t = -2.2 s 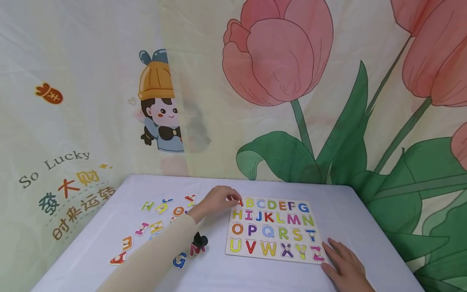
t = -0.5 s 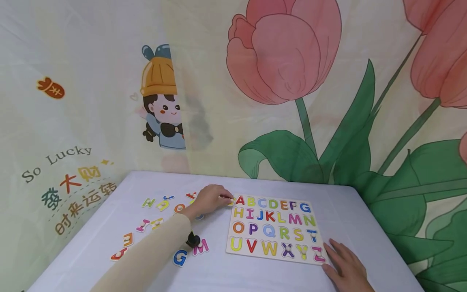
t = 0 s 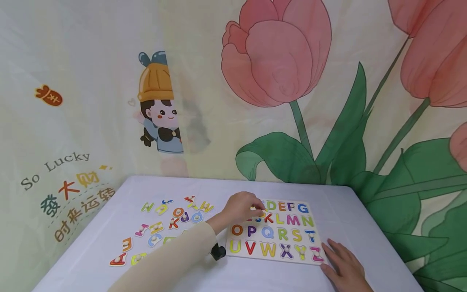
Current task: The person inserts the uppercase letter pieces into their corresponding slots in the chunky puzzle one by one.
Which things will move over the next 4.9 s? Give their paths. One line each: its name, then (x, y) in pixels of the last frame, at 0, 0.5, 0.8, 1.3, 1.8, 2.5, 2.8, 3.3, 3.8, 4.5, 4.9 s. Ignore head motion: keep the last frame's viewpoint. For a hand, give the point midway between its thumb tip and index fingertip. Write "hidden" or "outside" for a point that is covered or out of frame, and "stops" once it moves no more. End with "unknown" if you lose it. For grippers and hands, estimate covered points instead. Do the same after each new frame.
yellow letter S piece: (260, 213) (283, 226) (296, 236) stops
yellow-orange letter W piece: (206, 208) (206, 208) (206, 208) (206, 208) (206, 208) (206, 208) (206, 208) (207, 207) (207, 207) (214, 210) (232, 224)
left hand: (263, 214) (288, 228) (296, 234) (299, 235) (290, 229) (215, 196) (200, 197) (202, 206) (204, 207) (210, 211) (228, 225)

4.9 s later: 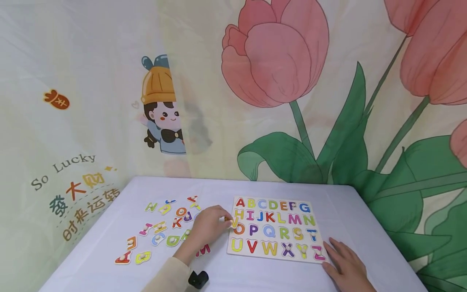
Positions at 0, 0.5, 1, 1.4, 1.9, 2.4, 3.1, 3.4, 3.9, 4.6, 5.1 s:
yellow-orange letter W piece: (233, 223) (261, 239) (269, 246) stops
left hand: (230, 223) (258, 240) (266, 247) (268, 248) (269, 249) (269, 248) (267, 245) (249, 237) (206, 242) (201, 249) (201, 248)

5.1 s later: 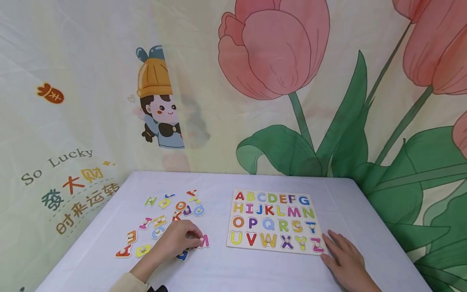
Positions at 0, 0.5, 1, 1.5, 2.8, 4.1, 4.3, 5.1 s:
pink letter M piece: (202, 241) (215, 232) (243, 221) (266, 213) (294, 212) stops
left hand: (200, 242) (212, 232) (241, 222) (264, 217) (289, 212) (289, 211) (279, 207) (199, 210)

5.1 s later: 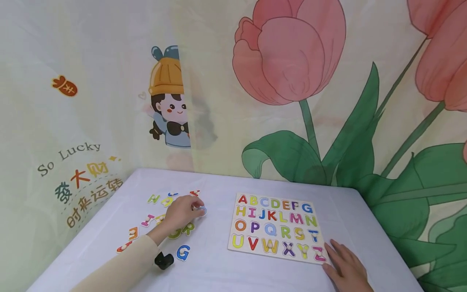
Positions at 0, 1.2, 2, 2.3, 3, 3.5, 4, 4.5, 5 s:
light blue letter Q piece: (202, 211) (208, 214) (207, 215) (208, 215) (221, 215) (253, 223) (270, 230) stops
left hand: (202, 211) (205, 214) (204, 213) (204, 217) (218, 216) (251, 225) (267, 229) stops

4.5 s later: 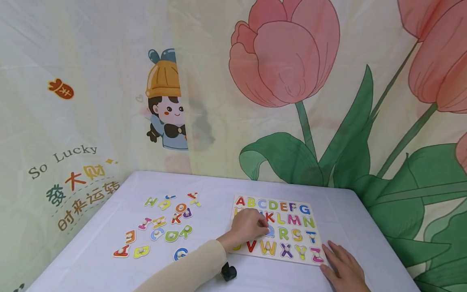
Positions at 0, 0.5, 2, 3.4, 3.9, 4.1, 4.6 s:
green letter R piece: (185, 232) (185, 232) (185, 232) (199, 226) (239, 223) (255, 227) (278, 232)
left hand: (267, 231) (268, 231) (186, 232) (198, 225) (240, 223) (256, 225) (278, 230)

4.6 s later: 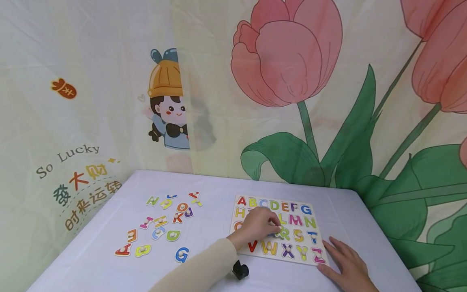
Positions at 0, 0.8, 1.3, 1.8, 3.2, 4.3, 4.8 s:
green letter D piece: (173, 235) (173, 235) (173, 235) (173, 235) (183, 232) (184, 231) (218, 214)
left hand: (279, 231) (285, 233) (265, 222) (193, 220) (182, 232) (184, 232) (218, 214)

